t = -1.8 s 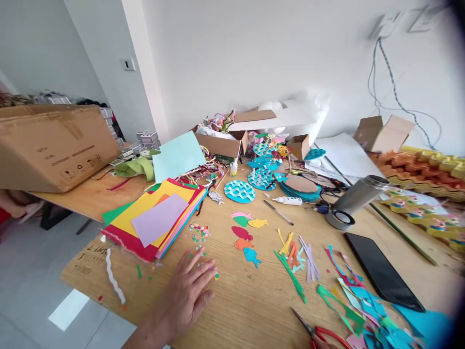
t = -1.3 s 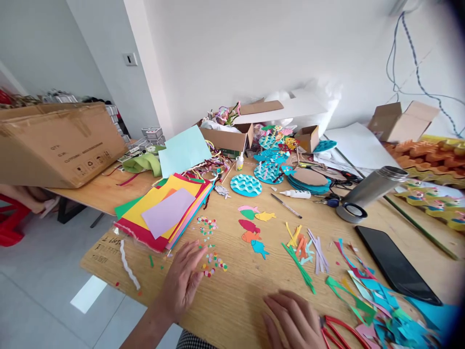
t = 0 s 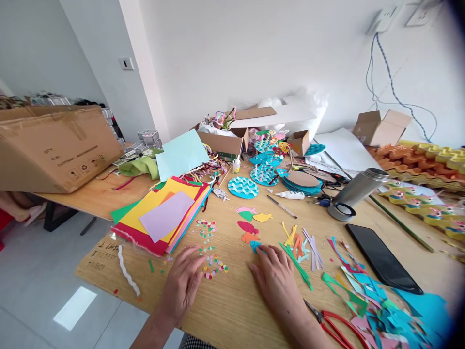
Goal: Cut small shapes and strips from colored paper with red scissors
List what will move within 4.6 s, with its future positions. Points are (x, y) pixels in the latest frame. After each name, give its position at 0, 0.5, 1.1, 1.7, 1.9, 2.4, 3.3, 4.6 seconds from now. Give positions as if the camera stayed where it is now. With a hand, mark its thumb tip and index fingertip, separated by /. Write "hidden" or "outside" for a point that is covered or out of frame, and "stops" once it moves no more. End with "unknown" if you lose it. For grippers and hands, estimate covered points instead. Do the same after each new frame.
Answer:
blue paper fish: (255, 247) (253, 259) (255, 261) (255, 261) (255, 261) (255, 261) hidden hidden
left hand: (200, 271)/(209, 256) (197, 269)/(206, 256) (187, 258)/(196, 248) (185, 256)/(195, 247) (184, 255)/(194, 247) (200, 199)/(208, 196) (184, 202)/(195, 201) (183, 201)/(194, 201)
right hand: (254, 263)/(254, 251) (255, 266)/(253, 257) (282, 319)/(284, 297) (279, 315)/(282, 294) (283, 316)/(282, 298) (265, 226)/(260, 220) (227, 237)/(213, 232) (212, 230)/(201, 224)

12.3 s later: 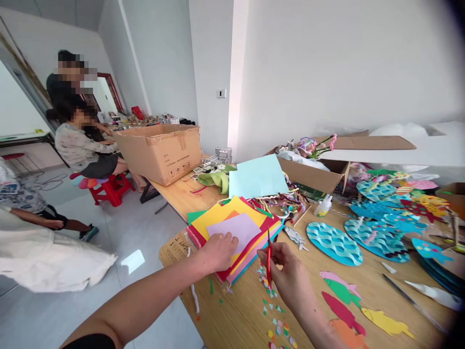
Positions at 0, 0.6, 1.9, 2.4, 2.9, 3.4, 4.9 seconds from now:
red-handled scissors: (269, 260) (271, 253) (225, 241) (226, 240) (237, 219) (296, 225) outside
lilac paper sheet: (235, 231) (235, 224) (212, 205) (209, 204) (206, 198) (234, 229) (234, 238)
small yellow paper piece: hidden hidden hidden hidden (225, 223) (271, 217) (402, 341)
left hand: (230, 257)/(234, 246) (229, 248)/(236, 240) (200, 212)/(204, 207) (197, 208)/(201, 203) (193, 203)/(196, 193) (241, 255)/(238, 247) outside
right hand: (262, 250)/(266, 254) (262, 244)/(267, 248) (228, 239)/(225, 240) (226, 239)/(225, 241) (241, 221)/(237, 217) (287, 217)/(296, 218) outside

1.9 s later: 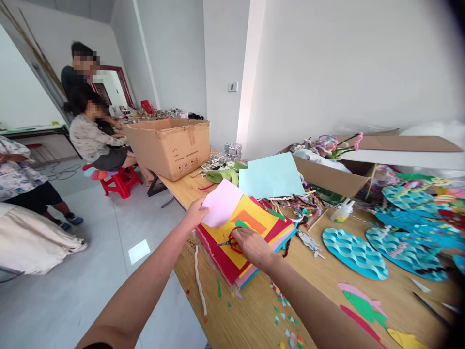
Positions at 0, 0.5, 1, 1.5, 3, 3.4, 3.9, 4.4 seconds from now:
red-handled scissors: (234, 241) (235, 241) (249, 219) (319, 232) outside outside outside outside
lilac paper sheet: (221, 203) (218, 201) (215, 196) (245, 230) (244, 239) stops
small yellow paper piece: hidden hidden (236, 223) (289, 221) outside outside outside outside
left hand: (209, 210)/(213, 205) (206, 206)/(210, 201) (203, 201)/(206, 190) (252, 258)/(248, 249) outside outside outside outside
right hand: (237, 240)/(235, 241) (235, 239)/(234, 241) (253, 222)/(249, 218) (309, 223)/(318, 225) outside outside outside outside

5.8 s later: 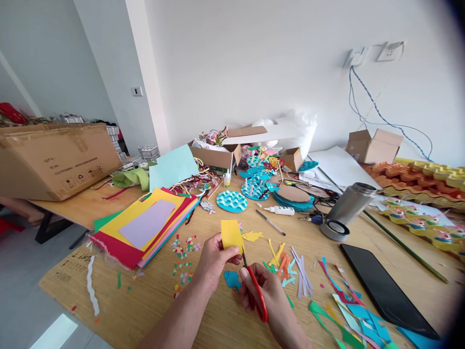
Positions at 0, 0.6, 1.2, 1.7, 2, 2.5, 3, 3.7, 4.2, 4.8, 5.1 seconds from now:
small yellow paper piece: (232, 236) (231, 236) (231, 236) (233, 238) (234, 239) (233, 241) (234, 243) (236, 245) (236, 247) (236, 250) (235, 252)

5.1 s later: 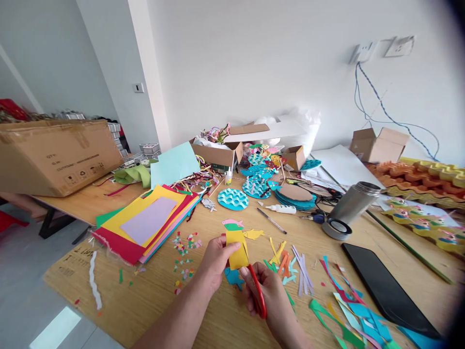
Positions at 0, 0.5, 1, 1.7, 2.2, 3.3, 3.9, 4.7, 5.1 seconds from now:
small yellow paper piece: (237, 249) (237, 251) (238, 252) (238, 254) (238, 253) (241, 257) (242, 260) stops
left hand: (244, 244)/(243, 247) (245, 248)/(243, 252) (245, 249)/(243, 254) (246, 251)/(243, 256) (244, 249)/(244, 253) (245, 254)/(244, 258) (248, 256)/(245, 261) stops
right hand: (238, 267)/(248, 282) (240, 265)/(248, 281) (241, 263)/(247, 280) (238, 269)/(249, 282) (245, 262)/(246, 281) (250, 258)/(248, 280) stops

